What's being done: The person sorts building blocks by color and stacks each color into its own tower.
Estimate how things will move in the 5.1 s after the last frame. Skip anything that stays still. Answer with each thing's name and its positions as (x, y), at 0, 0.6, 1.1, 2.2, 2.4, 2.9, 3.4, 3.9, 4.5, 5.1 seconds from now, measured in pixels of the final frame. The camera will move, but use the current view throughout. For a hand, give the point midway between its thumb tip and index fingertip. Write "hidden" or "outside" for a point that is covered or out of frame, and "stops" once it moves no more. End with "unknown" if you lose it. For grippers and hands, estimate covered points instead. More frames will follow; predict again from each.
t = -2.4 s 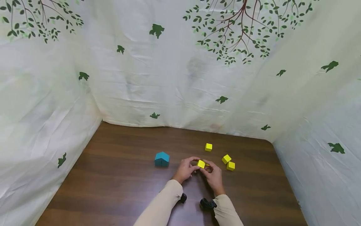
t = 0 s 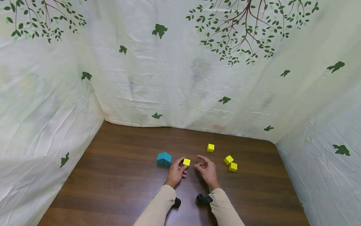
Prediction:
yellow cube: (210, 148) (210, 148) (211, 148) (209, 149) (209, 150) (207, 154) (199, 162) (195, 163) stops
right hand: (191, 160) (207, 150) (205, 148) (205, 149) (205, 150) (203, 155) (195, 162) (190, 164) stops

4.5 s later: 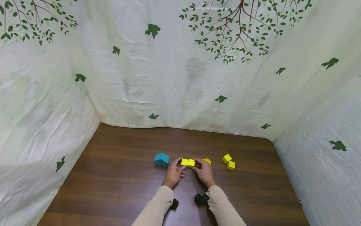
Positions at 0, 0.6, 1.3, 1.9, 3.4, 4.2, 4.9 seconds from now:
yellow cube: (231, 166) (231, 166) (231, 166) (231, 166) (230, 166) (225, 170) (212, 163)
right hand: (187, 163) (187, 163) (188, 163) (219, 162) (226, 167) (221, 170) (207, 164)

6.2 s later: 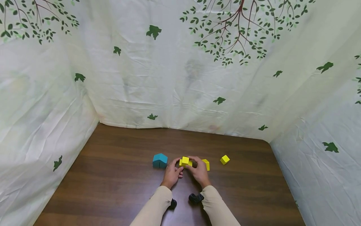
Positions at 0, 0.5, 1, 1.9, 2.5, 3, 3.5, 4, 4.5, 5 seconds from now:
yellow cube: (225, 159) (225, 159) (225, 159) (225, 159) (225, 160) (225, 159) (225, 159) (224, 162) (216, 163) (200, 163)
right hand: (182, 161) (180, 161) (180, 161) (220, 161) (221, 160) (220, 160) (220, 159) (219, 162) (210, 163) (195, 163)

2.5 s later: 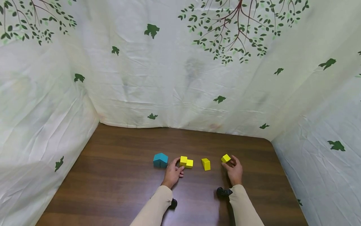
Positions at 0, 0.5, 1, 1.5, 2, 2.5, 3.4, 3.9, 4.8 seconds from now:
yellow cube: (226, 159) (226, 158) (226, 158) (225, 161) (217, 162) (200, 162) (191, 161) stops
right hand: (222, 159) (221, 159) (221, 158) (220, 161) (211, 162) (195, 162) (187, 161) (186, 161) (205, 163)

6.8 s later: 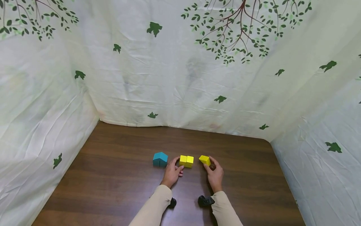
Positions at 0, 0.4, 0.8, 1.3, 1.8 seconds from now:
yellow triangular block: (205, 160) (199, 155) (193, 156) (188, 157) (186, 158)
right hand: (202, 160) (197, 155) (190, 155) (185, 156) (183, 157)

